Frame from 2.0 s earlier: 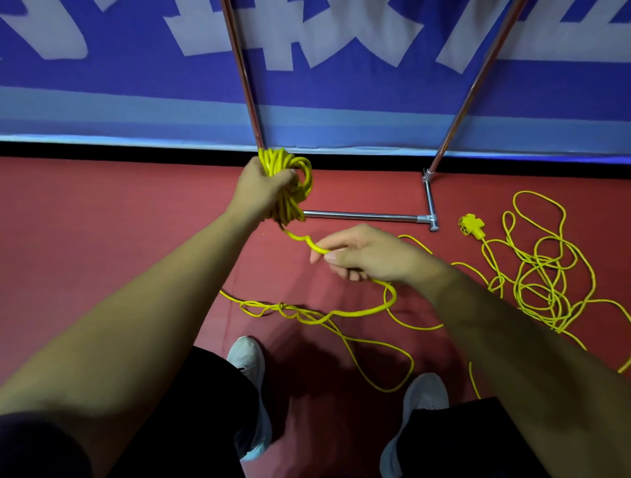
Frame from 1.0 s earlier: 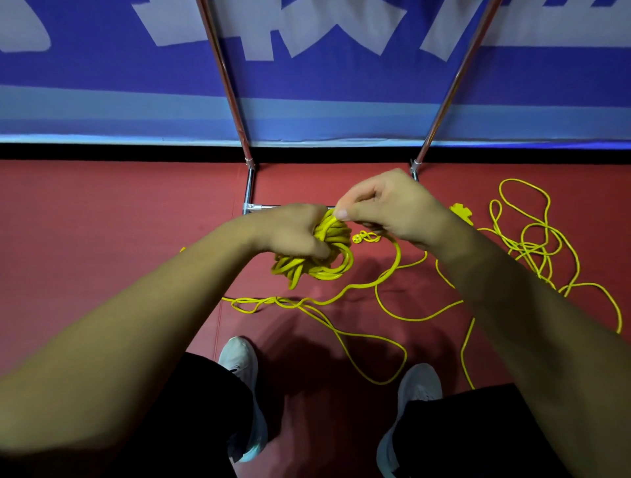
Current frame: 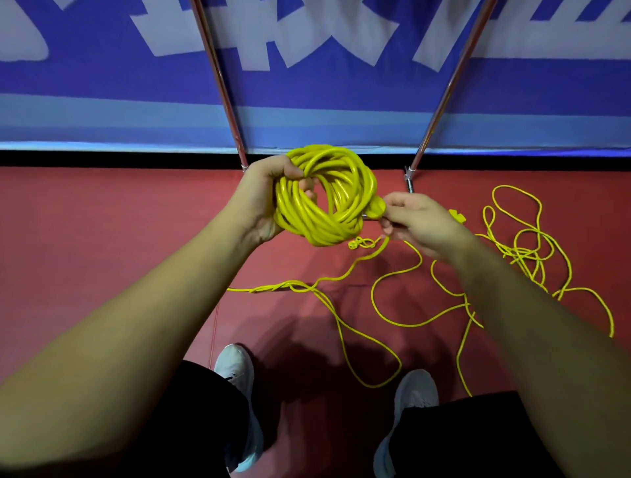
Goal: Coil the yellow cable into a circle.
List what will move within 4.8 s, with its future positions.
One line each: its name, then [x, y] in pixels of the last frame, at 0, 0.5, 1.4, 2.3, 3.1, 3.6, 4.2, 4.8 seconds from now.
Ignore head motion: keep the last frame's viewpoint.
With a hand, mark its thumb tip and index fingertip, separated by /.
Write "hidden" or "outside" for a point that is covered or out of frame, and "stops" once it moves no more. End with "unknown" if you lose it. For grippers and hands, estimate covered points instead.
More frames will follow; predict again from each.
yellow extension cable: [325, 195] [321, 180] [297, 165] [261, 161] [305, 222] [309, 234] [298, 242] [322, 197]
left hand: [305, 180]/[318, 176] [310, 159]/[304, 137] [299, 145]/[289, 130] [287, 168]/[291, 150] [310, 216]/[328, 212] [339, 234]/[340, 226] [315, 227]/[332, 199] [310, 155]/[316, 146]
right hand: [377, 210]/[376, 215] [354, 224]/[350, 229] [325, 253]/[311, 237] [324, 265]/[289, 245] [352, 230]/[327, 229] [356, 222]/[336, 225] [377, 215]/[373, 217] [359, 222]/[353, 227]

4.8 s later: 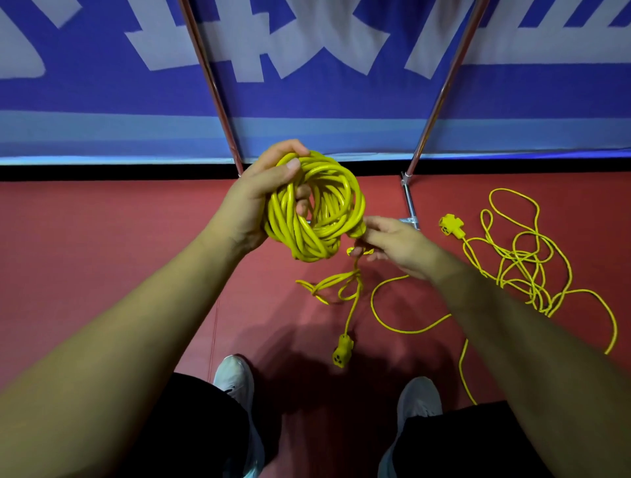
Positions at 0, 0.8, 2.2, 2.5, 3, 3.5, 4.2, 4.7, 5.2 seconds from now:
yellow extension cable: [315, 207] [286, 165] [285, 266] [293, 273] [292, 248] [316, 249] [256, 148] [264, 180] [297, 236]
left hand: [302, 167]/[307, 157] [267, 140]/[257, 122] [320, 253]/[327, 253] [325, 262]/[325, 255] [295, 237]/[318, 208] [306, 227]/[344, 191] [242, 132]/[221, 108] [281, 178]/[270, 149] [322, 226]/[320, 207]
right hand: [355, 230]/[348, 236] [334, 246]/[333, 257] [309, 248]/[311, 253] [317, 243]/[326, 243] [364, 229]/[378, 229] [369, 201]/[370, 213] [345, 260]/[349, 264] [303, 283]/[275, 263] [329, 225]/[332, 210]

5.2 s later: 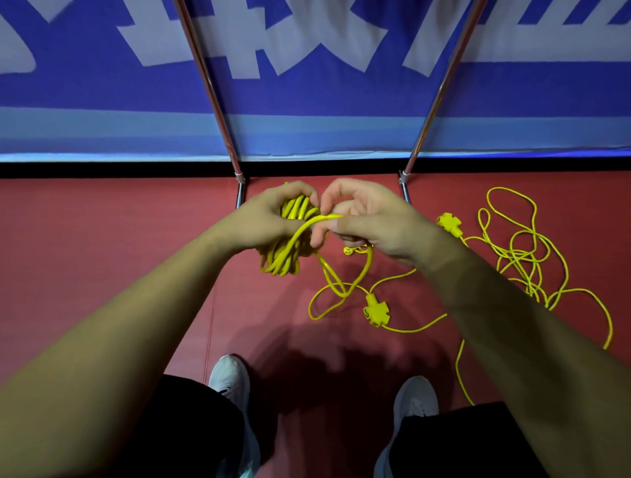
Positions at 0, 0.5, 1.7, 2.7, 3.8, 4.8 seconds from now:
yellow extension cable: [292, 237] [307, 260] [279, 175] [275, 170] [226, 185] [334, 244]
left hand: [317, 226]/[316, 207] [322, 251]/[337, 238] [250, 134]/[251, 124] [240, 129]/[245, 119] [251, 184]/[237, 155] [353, 226]/[366, 184]
right hand: [324, 225]/[327, 210] [326, 210]/[333, 208] [337, 249]/[339, 244] [322, 255]/[322, 226] [291, 279]/[288, 286] [379, 185]/[388, 187]

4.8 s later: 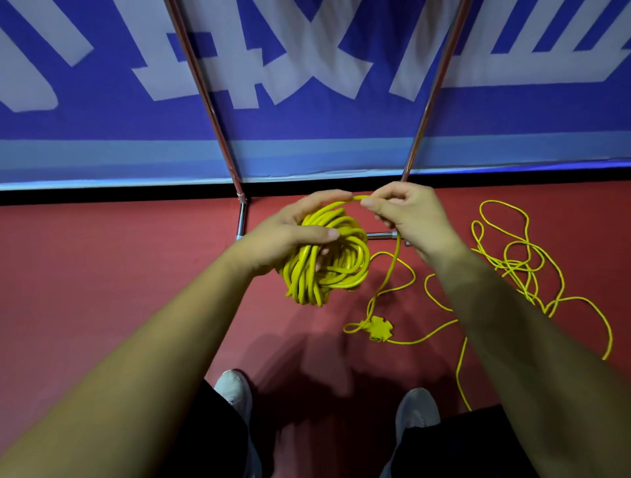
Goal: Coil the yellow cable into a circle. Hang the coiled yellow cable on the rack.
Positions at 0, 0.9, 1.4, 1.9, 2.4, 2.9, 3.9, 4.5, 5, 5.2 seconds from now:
yellow extension cable: [323, 254] [294, 188] [285, 182] [269, 179] [273, 187] [304, 236] [302, 253] [296, 200] [275, 180] [274, 182]
left hand: [339, 237]/[350, 199] [277, 154]/[275, 137] [277, 159]/[256, 138] [275, 154]/[246, 131] [298, 183]/[280, 139] [325, 226]/[323, 203] [300, 240]/[324, 208] [278, 174]/[280, 150] [251, 160]/[245, 142] [254, 164]/[249, 141]
right hand: [363, 200]/[371, 202] [362, 256]/[361, 261] [331, 266]/[321, 274] [313, 273]/[297, 267] [320, 271]/[293, 252] [330, 231]/[338, 211] [349, 228]/[352, 228] [364, 245]/[365, 249] [340, 241]/[335, 246] [339, 236]/[334, 222]

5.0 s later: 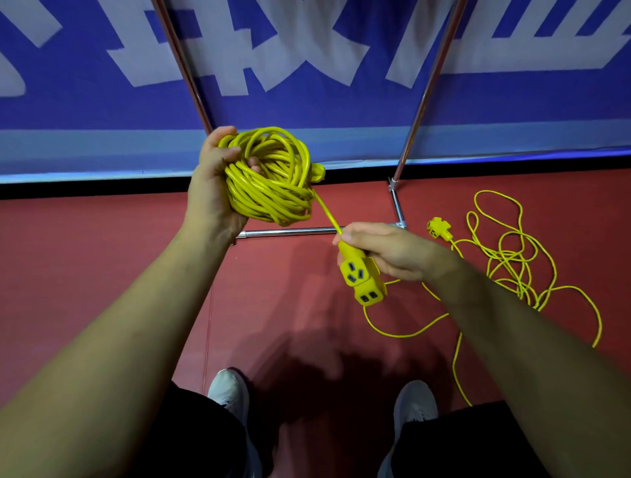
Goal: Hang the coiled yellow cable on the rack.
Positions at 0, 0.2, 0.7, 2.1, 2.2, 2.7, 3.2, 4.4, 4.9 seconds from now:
yellow extension cable: [271, 175] [270, 178] [295, 200] [307, 203] [308, 203] [320, 205] [321, 213] [317, 220] [309, 216]
left hand: [244, 154]/[237, 135] [248, 158]/[242, 133] [289, 188]/[291, 155] [285, 196]/[293, 159] [285, 197]/[293, 159] [294, 202]/[299, 164] [311, 193]/[309, 167] [322, 214]/[325, 184] [313, 214]/[321, 181]
right hand: [341, 239]/[336, 245] [341, 235]/[334, 220] [332, 202]/[334, 178] [328, 203]/[337, 190] [332, 203]/[340, 186] [322, 201]/[359, 177] [329, 218]/[395, 154] [323, 245]/[343, 215] [316, 243]/[338, 206]

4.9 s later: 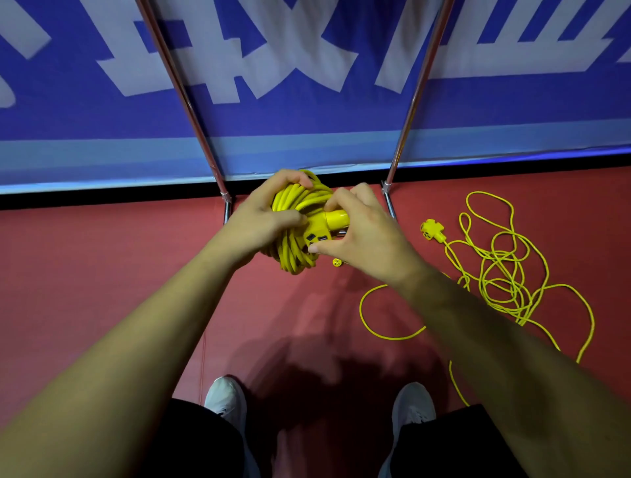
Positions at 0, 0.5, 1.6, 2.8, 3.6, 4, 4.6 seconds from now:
yellow extension cable: [301, 223] [292, 236] [254, 189] [193, 18] outside outside outside
left hand: [304, 221]/[311, 188] [282, 233]/[296, 177] [240, 200]/[239, 168] outside outside outside outside
right hand: [308, 249]/[330, 212] [306, 231]/[304, 180] [250, 182]/[243, 163] [186, 27]/outside outside outside outside

